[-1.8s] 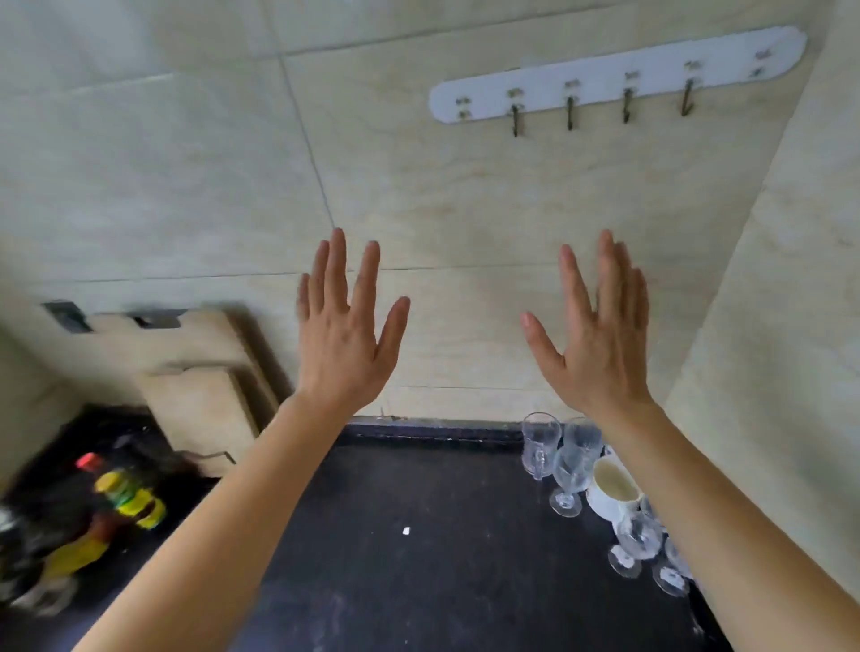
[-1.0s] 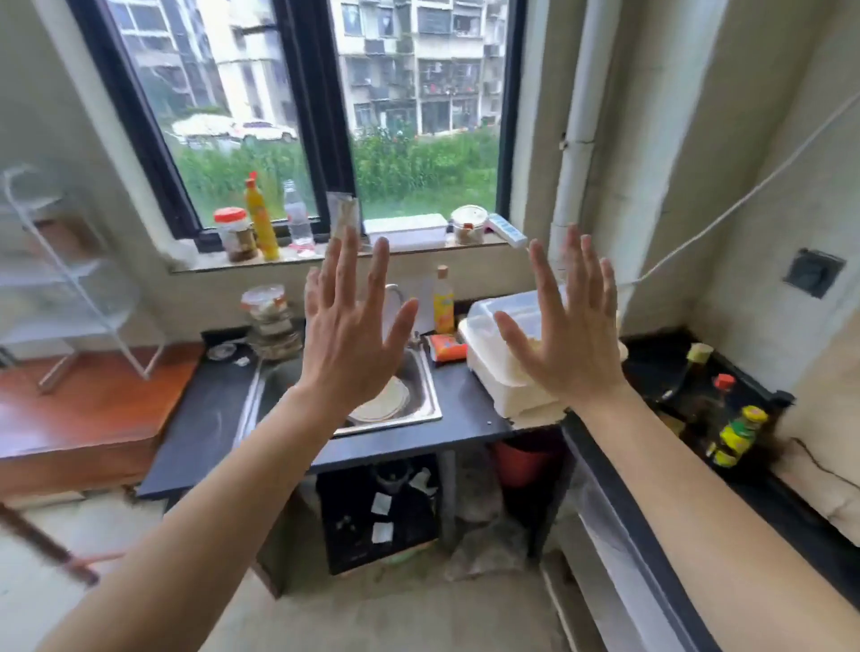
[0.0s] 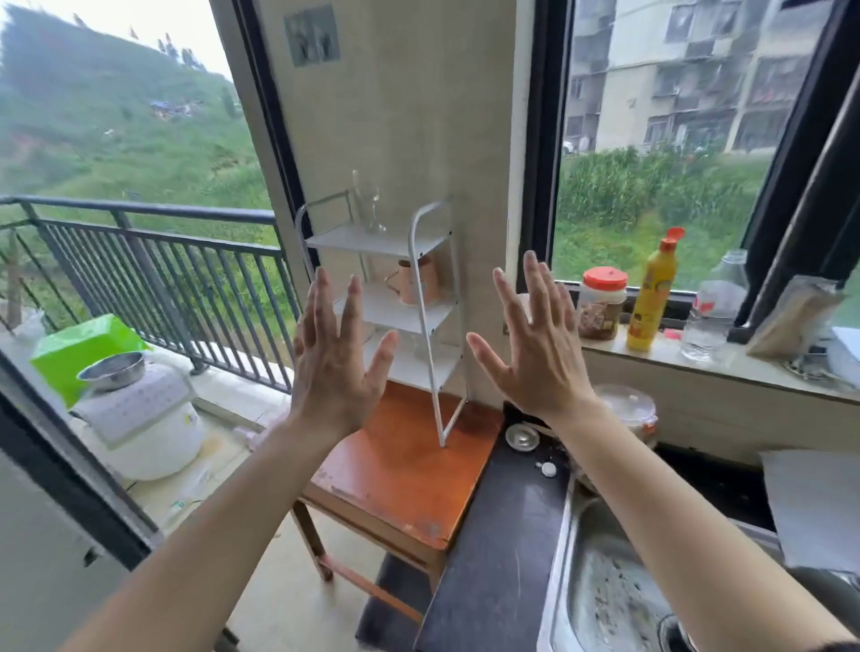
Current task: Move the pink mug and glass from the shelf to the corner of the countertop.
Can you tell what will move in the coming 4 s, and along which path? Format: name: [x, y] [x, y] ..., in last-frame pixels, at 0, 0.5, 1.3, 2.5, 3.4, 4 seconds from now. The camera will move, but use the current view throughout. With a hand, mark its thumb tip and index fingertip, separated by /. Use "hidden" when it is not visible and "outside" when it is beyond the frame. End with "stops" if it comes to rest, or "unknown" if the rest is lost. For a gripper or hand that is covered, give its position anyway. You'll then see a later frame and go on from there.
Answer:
pink ceramic mug: [418, 281] [418, 281] [418, 285] [397, 367] [422, 405] [453, 474]
clear patterned glass cup with handle: hidden [419, 349] [419, 349] [419, 349] [379, 358] [415, 415]
left hand: [391, 334]/[353, 277] [329, 271]/[310, 239] [338, 328]/[354, 312] [383, 359]/[384, 344] [368, 368]/[369, 379] [396, 408]/[400, 435]
right hand: [474, 333]/[502, 271] [375, 278]/[397, 239] [386, 298]/[383, 280] [398, 360]/[388, 390] [424, 398]/[412, 412] [442, 474]/[421, 482]

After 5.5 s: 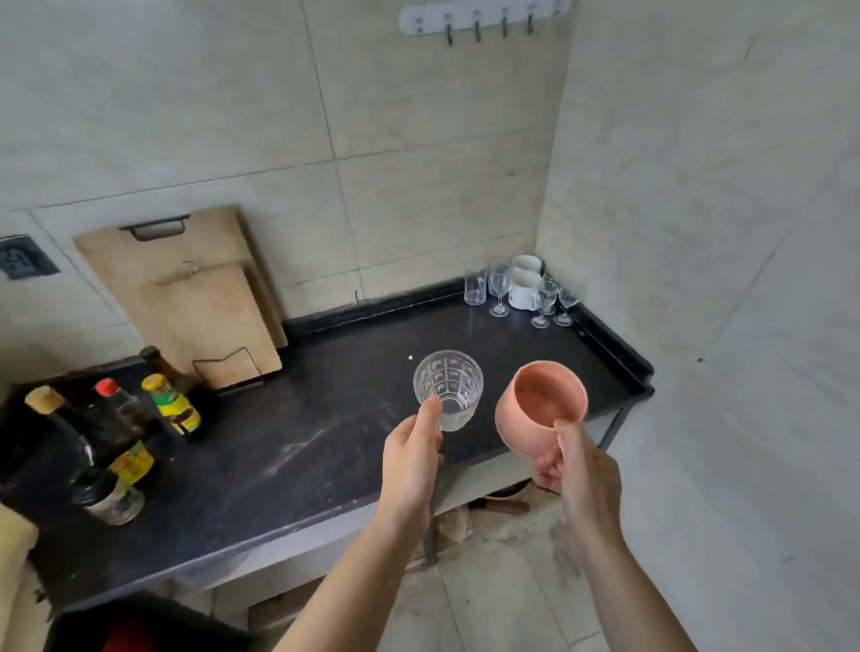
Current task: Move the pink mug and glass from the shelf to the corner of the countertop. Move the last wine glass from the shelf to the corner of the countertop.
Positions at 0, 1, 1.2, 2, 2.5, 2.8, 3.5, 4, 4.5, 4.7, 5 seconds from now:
pink ceramic mug: [540, 409] [505, 302] [497, 308] [485, 309] [485, 301] [483, 314] stops
clear patterned glass cup with handle: [447, 389] [459, 302] [456, 310] [454, 293] stops
left hand: [435, 397]/[433, 437] [460, 305]/[470, 315] [458, 312]/[466, 321] [455, 288]/[464, 305] [443, 277]/[445, 297] [412, 240]/[390, 236] outside unknown
right hand: [557, 423]/[541, 462] [516, 300]/[511, 316] [505, 306]/[499, 320] [491, 309]/[486, 322] [489, 299]/[495, 315] [463, 238]/[470, 226] [100, 582]/[4, 515] unknown

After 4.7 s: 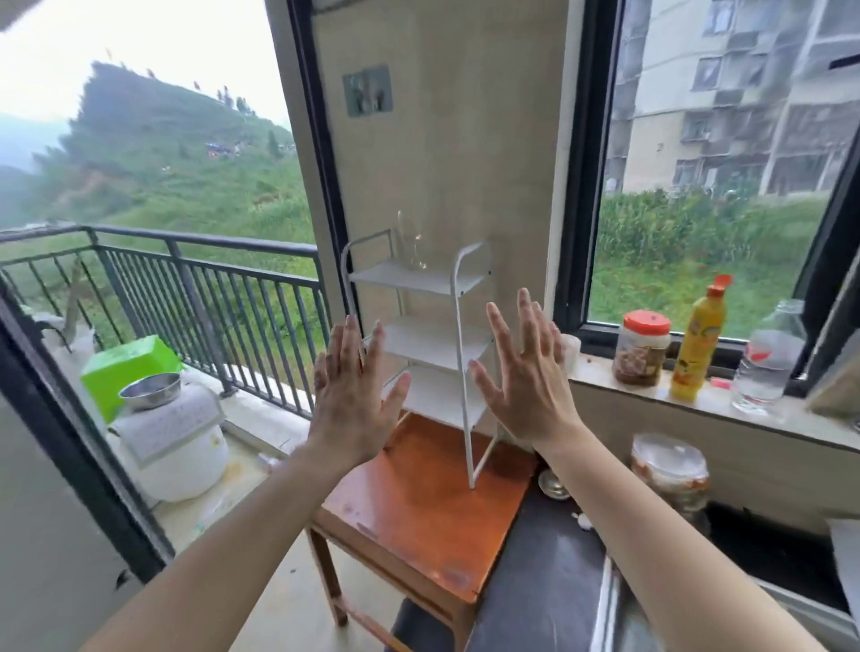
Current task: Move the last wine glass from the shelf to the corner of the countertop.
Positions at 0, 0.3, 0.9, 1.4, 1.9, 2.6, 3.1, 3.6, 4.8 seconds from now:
clear wine glass: [410, 241] [410, 241] [410, 241] [411, 241] [436, 371] hidden hidden hidden hidden
left hand: [403, 373]/[373, 319] [367, 299]/[342, 257] [372, 280]/[374, 281] [370, 278]/[372, 280] [387, 327]/[404, 330] outside unknown
right hand: [474, 363]/[495, 308] [408, 284]/[424, 235] [393, 244]/[441, 220] [394, 239]/[423, 222] [422, 374]/[448, 348] unknown

